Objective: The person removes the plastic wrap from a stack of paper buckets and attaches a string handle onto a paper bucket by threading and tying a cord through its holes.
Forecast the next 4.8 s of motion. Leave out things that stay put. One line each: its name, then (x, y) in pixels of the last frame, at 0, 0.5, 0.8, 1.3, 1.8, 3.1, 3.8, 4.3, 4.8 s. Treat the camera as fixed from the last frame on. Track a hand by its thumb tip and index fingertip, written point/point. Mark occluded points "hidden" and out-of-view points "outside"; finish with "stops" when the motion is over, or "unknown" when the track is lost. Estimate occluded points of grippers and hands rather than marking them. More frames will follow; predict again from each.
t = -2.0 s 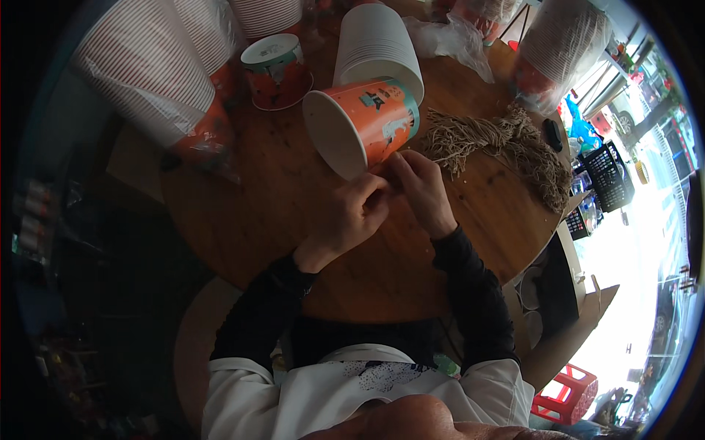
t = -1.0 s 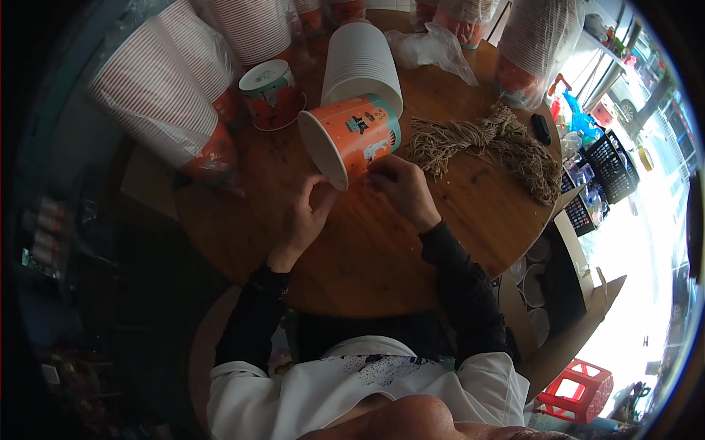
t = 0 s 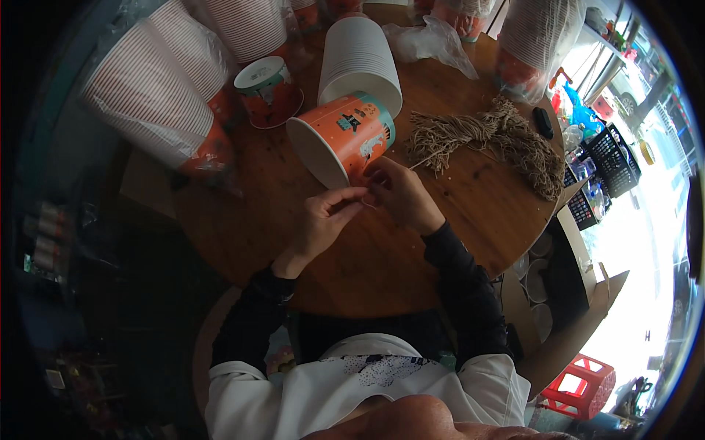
orange printed paper bucket: (342, 137) (352, 138) (361, 142) (359, 142) (359, 143) (367, 152) stops
piece of twine cord: (369, 198) (395, 171) (404, 180) (408, 175) (408, 177) (411, 190) (405, 194) (404, 195) (400, 191)
left hand: (359, 203)/(365, 191) (385, 177)/(385, 173) (399, 192)/(402, 186) (398, 184)/(402, 183) (400, 187)/(402, 188) (401, 188)/(409, 191) (397, 189)/(400, 185) (399, 198)/(400, 192) (387, 190)/(390, 196)
right hand: (372, 185)/(369, 173) (406, 195)/(410, 185) (416, 197)/(413, 185) (417, 188)/(411, 184) (412, 188)/(413, 178) (415, 189)/(413, 180) (409, 205)/(413, 197) (410, 205)/(415, 195) (404, 202)/(406, 193)

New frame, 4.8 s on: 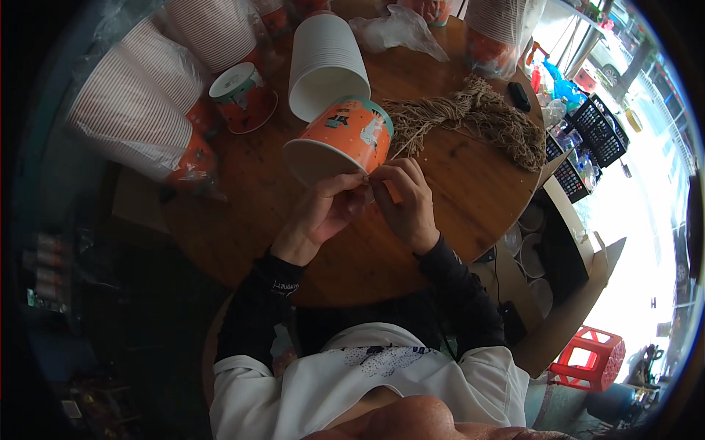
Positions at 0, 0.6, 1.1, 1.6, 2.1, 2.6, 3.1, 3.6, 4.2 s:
orange printed paper bucket: (338, 140) (341, 137) (340, 140) (349, 142) (352, 140) (349, 240) (347, 217) (279, 197) (273, 184)
piece of twine cord: (371, 175) (373, 183) (380, 178) (371, 168) (359, 154) (342, 134) (328, 87) (342, 173) (300, 168)
left hand: (358, 176)/(361, 181) (365, 175)/(372, 176) (370, 180)/(369, 182) (382, 187)/(383, 173) (350, 157)/(355, 149) (333, 170)/(329, 167) (315, 162)/(310, 157) (247, 162)/(254, 142) (335, 218)/(337, 203)
right hand: (376, 186)/(377, 176) (383, 179)/(382, 175) (396, 167)/(397, 167) (390, 183)/(387, 176) (350, 164)/(341, 156) (320, 64)/(315, 39) (311, 27)/(307, 25) (377, 110)/(353, 108) (381, 175)/(368, 170)

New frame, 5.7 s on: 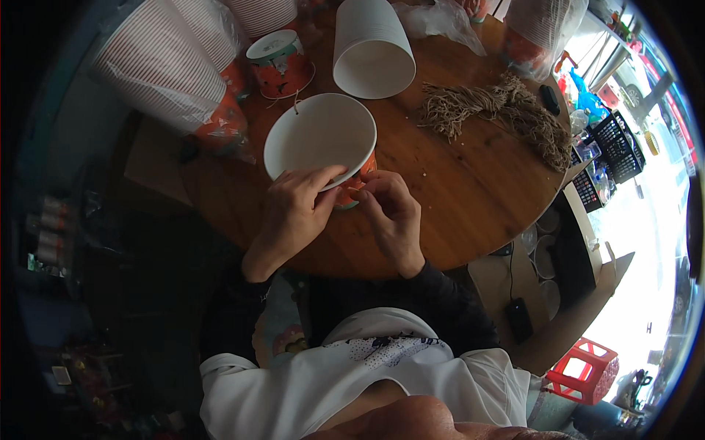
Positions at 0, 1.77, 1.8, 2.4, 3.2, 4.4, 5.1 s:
orange printed paper bucket: (322, 146) (328, 151) (329, 151) (324, 162) (339, 147) (356, 151) (359, 150)
piece of twine cord: (297, 108) (294, 115) (294, 114) (380, 165) (386, 137) (363, 138) (358, 142)
left hand: (336, 189)/(342, 168) (355, 180)/(362, 170) (355, 180)/(363, 171) (353, 188)/(361, 176) (345, 187)/(342, 155) (363, 175)/(368, 173) (365, 178)/(364, 175)
right hand: (359, 195)/(361, 193) (365, 191)/(370, 186) (365, 191)/(370, 186) (367, 168)/(371, 153) (354, 186)/(349, 174) (388, 164)/(383, 149) (409, 165)/(414, 157)

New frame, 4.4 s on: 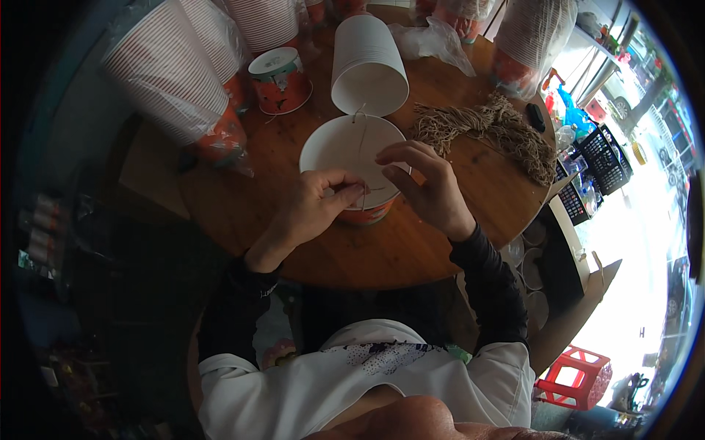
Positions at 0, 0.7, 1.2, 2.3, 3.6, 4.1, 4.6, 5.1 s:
orange printed paper bucket: (355, 166) (358, 165) (362, 165) (367, 163) (368, 158) (367, 157) (366, 158) (365, 168)
piece of twine cord: (361, 154) (358, 158) (370, 148) (377, 152) (369, 149) (372, 148) (381, 146) (375, 151)
left hand: (361, 189)/(365, 187) (362, 192)/(361, 189) (368, 194)/(372, 189) (368, 189)/(370, 181) (376, 182)/(379, 177) (374, 184)/(375, 180) (382, 183)/(381, 175) (363, 177)/(369, 170)
right hand: (384, 179)/(380, 165) (404, 179)/(409, 172) (368, 194)/(375, 184) (386, 196)/(388, 188) (391, 187)/(393, 177) (402, 184)/(404, 172) (404, 169)/(406, 159) (392, 168)/(381, 160)

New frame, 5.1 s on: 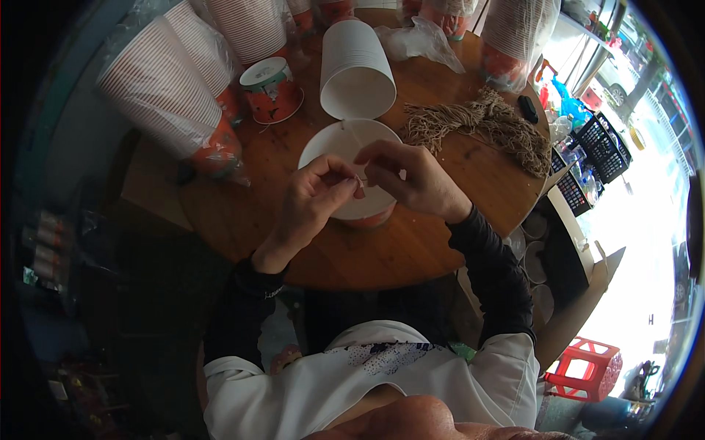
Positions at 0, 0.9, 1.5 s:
orange printed paper bucket: (351, 170) (355, 174) (303, 106)
piece of twine cord: (360, 154) (375, 193) (304, 91)
left hand: (350, 180)/(356, 173) (342, 220)/(338, 213) (252, 126)/(252, 123)
right hand: (378, 170)/(366, 162) (421, 161)/(421, 156) (372, 155)/(366, 140)

